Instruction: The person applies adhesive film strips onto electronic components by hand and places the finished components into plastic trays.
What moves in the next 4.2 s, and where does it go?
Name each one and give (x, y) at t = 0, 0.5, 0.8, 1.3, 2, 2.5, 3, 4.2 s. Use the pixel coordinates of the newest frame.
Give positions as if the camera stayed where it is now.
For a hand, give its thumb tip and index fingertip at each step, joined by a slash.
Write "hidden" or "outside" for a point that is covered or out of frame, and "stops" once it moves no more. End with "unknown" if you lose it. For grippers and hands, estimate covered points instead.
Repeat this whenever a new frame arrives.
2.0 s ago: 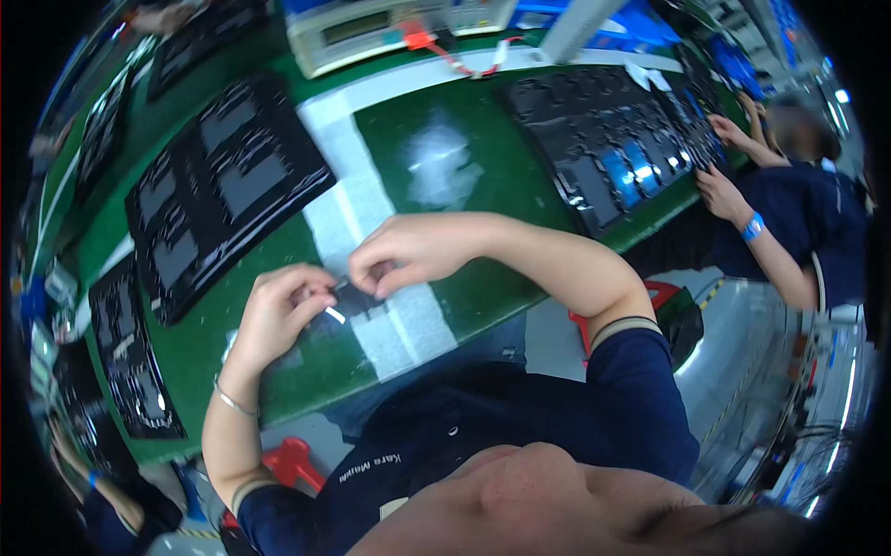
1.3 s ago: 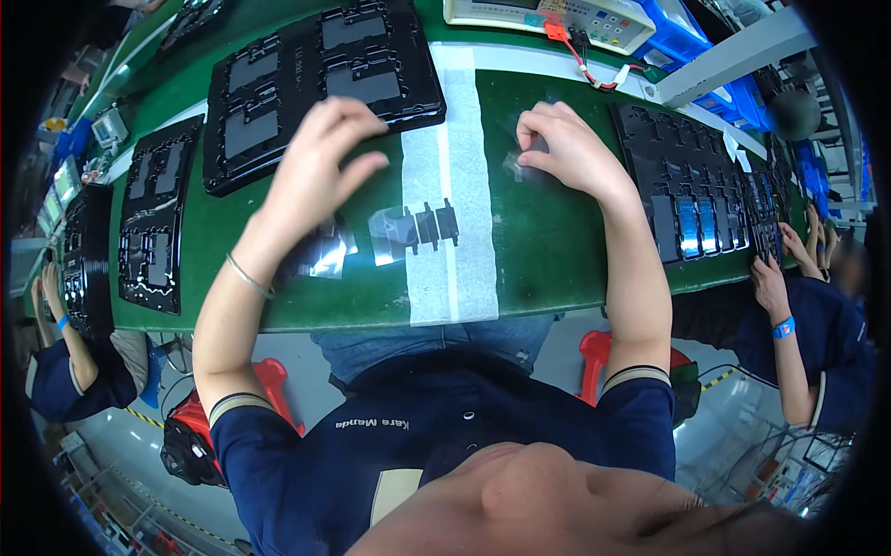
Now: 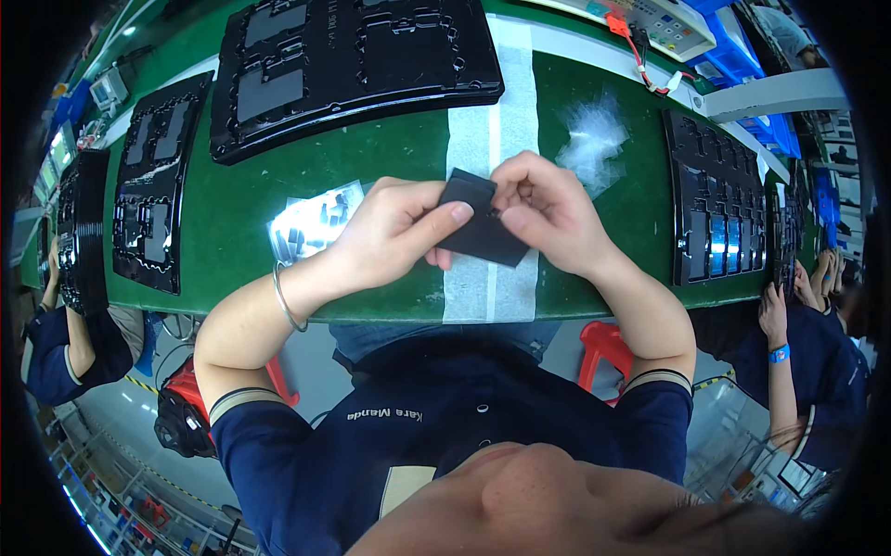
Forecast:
black L-shaped battery: (476, 225) (482, 275) (477, 273) (476, 269) (487, 227) (489, 222) (478, 197) (545, 251)
clear sheet with black adhesive strips: (440, 208) (440, 208) (440, 208) (440, 208) (440, 208) (440, 208) (440, 208) (453, 234)
left hand: (464, 209)/(469, 220) (486, 250)/(455, 268) (481, 245)/(447, 264) (476, 244)/(441, 259) (474, 224)/(476, 228) (473, 226)/(493, 203) (454, 192)/(473, 195) (432, 304)/(462, 241)
right hand: (498, 201)/(495, 201) (481, 202)/(497, 236) (471, 212)/(502, 235) (475, 209)/(501, 231) (505, 204)/(484, 157) (508, 216)/(496, 172) (510, 209)/(501, 173) (547, 293)/(528, 219)

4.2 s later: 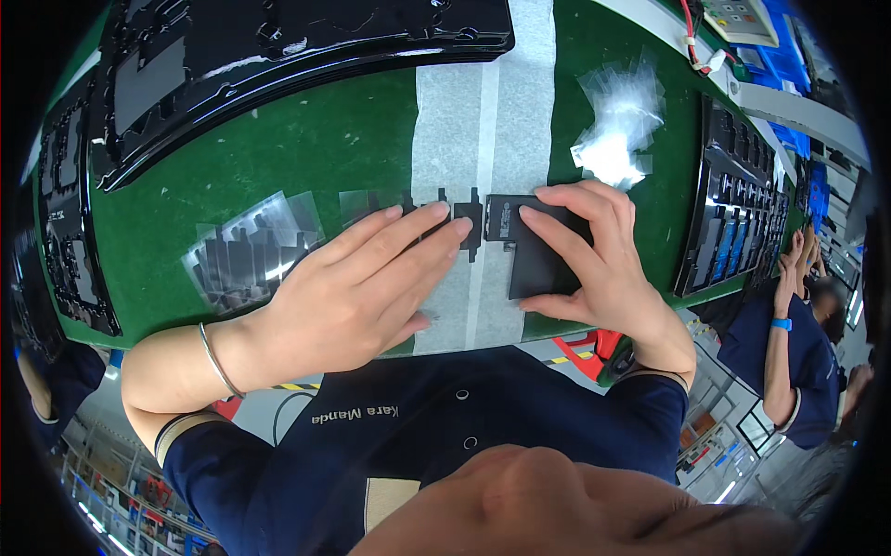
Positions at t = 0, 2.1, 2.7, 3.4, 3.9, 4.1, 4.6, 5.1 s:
black L-shaped battery: (540, 247) hidden hidden hidden (529, 256) (530, 253) (543, 239) (448, 342)
clear sheet with black adhesive strips: (425, 215) (421, 224) (420, 224) (420, 223) (420, 222) (421, 222) (445, 192) (483, 248)

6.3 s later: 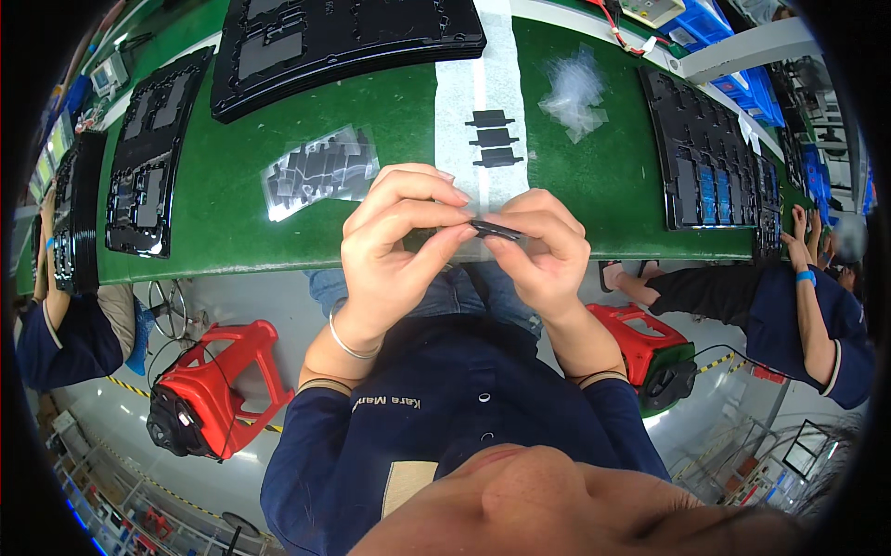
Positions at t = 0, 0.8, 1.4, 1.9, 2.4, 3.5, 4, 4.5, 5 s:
black L-shaped battery: (480, 228) (466, 240) (468, 231) (468, 222) (481, 231) (462, 233) (460, 234) (455, 222) (454, 225)
left hand: (468, 229)/(461, 217) (473, 245)/(430, 144) (456, 246)/(443, 177) (449, 244)/(403, 169) (444, 246)/(458, 203) (427, 230)/(453, 222) (431, 236)/(453, 219) (425, 226)/(444, 202) (420, 226)/(439, 203)
right hand: (483, 242)/(488, 220) (486, 235)/(500, 229) (506, 213)/(511, 199) (507, 223)/(516, 173) (518, 216)/(530, 220) (494, 240)/(505, 195) (503, 209)/(507, 212) (505, 186)/(500, 189) (508, 186)/(496, 181)

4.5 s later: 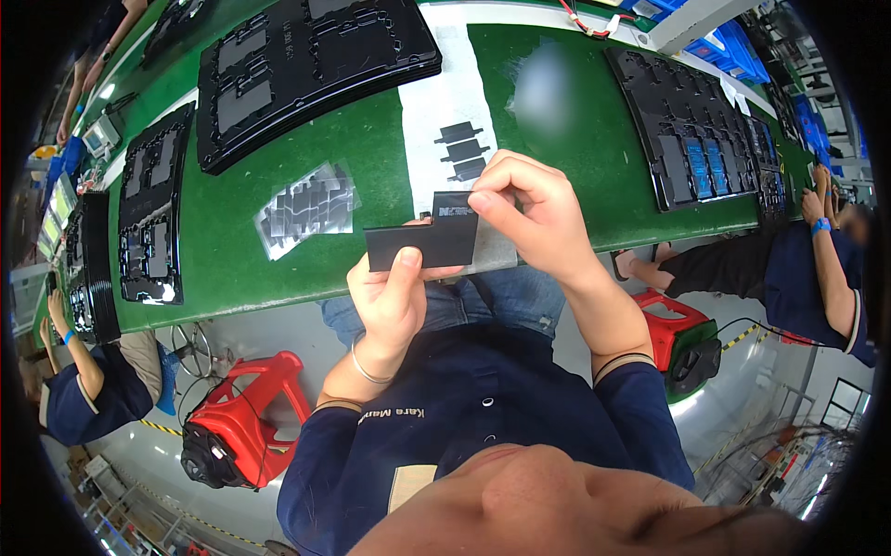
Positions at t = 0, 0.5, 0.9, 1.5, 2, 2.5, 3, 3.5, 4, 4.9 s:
black L-shaped battery: (434, 240) (434, 244) (437, 264) (428, 261) (431, 254) (400, 251) (398, 251) (404, 239) (400, 250) (415, 263)
left hand: (407, 249)/(423, 223) (402, 250)/(419, 224) (405, 245)/(430, 239) (441, 247)/(441, 227) (446, 248)/(448, 225) (392, 252)/(423, 245) (402, 253)/(419, 235) (396, 240)/(424, 216) (392, 250)/(438, 246) (419, 260)/(452, 223)
right hand: (477, 198)/(473, 202) (481, 198)/(469, 194) (482, 236)/(464, 225) (479, 273)/(486, 265) (472, 283)/(460, 268) (456, 202)/(453, 229) (443, 224)/(443, 220) (444, 203)/(445, 207) (465, 221)/(456, 202) (478, 236)/(482, 226)

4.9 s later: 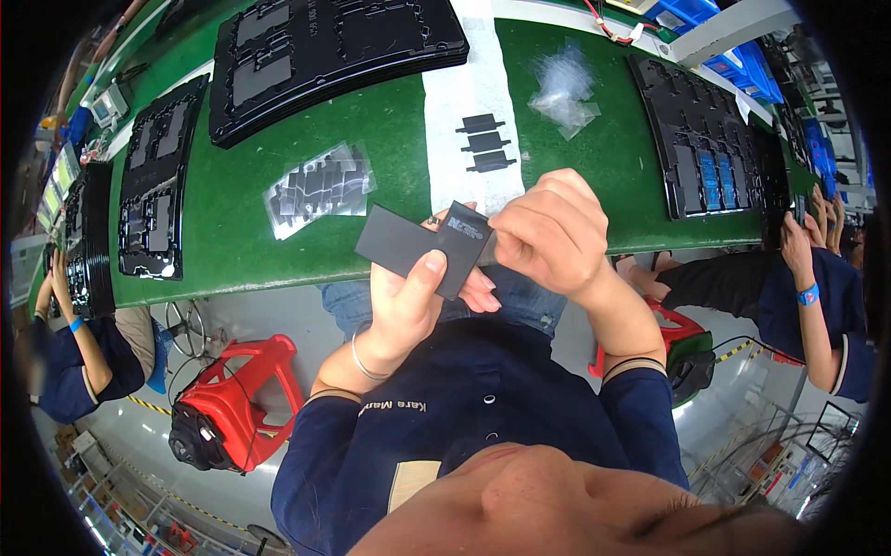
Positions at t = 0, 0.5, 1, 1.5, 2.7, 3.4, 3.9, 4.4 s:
black L-shaped battery: (430, 250) (428, 274) (426, 264) (422, 258) (419, 249) (424, 261) (464, 246) (453, 220)
left hand: (436, 247)/(468, 212) (442, 282)/(471, 228) (439, 266)/(452, 209) (435, 257)/(438, 201) (427, 247)/(445, 194) (434, 263)/(436, 233) (426, 236)/(448, 193) (438, 237)/(451, 205)
right hand: (495, 227)/(501, 217) (501, 239)/(484, 246) (480, 230)/(490, 228) (482, 227)/(477, 233) (502, 237)/(491, 215) (463, 265)/(453, 234) (485, 247)/(505, 239) (484, 214)/(486, 211)

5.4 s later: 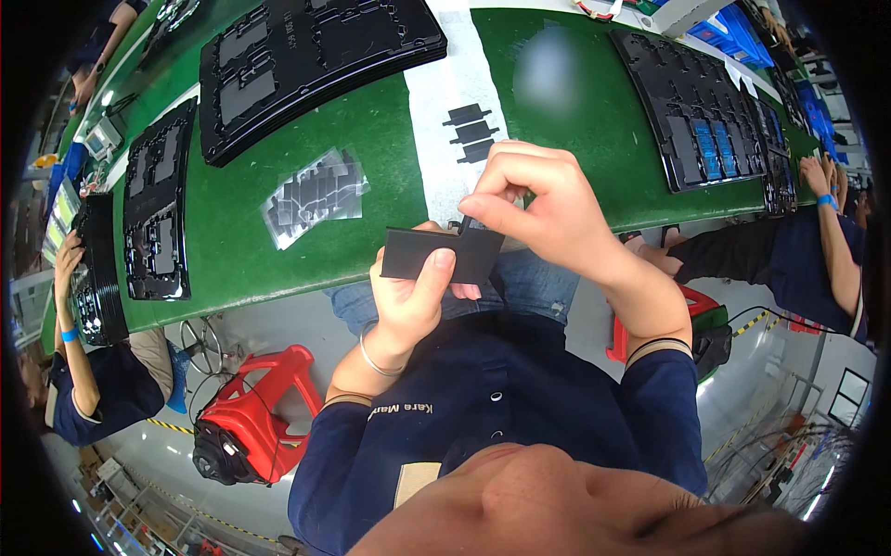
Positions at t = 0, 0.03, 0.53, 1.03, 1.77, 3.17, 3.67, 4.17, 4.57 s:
black L-shaped battery: (448, 253) (448, 252) (438, 242) (420, 236) (336, 203) (353, 37) stops
clear sheet with black adhesive strips: (473, 132) (473, 132) (473, 132) (473, 132) (473, 132) (440, 189) (454, 180) (447, 169) (447, 165)
small clear backing film: hidden hidden hidden hidden hidden (460, 169) (467, 164) (513, 122) (542, 84)
left hand: (441, 250)/(465, 258) (441, 250)/(466, 258) (423, 241)/(452, 248) (399, 234)/(432, 241) (342, 211)/(342, 209) (447, 173)/(453, 146) (444, 167)/(454, 146) (440, 162)/(446, 135) (241, 107)/(230, 79)
right hand: (465, 198)/(486, 203) (465, 198)/(486, 204) (471, 173)/(485, 203) (474, 195)/(462, 206) (479, 236)/(472, 206) (483, 192)/(468, 180) (477, 186)/(464, 163) (512, 118)/(510, 111) (559, 54)/(557, 18)

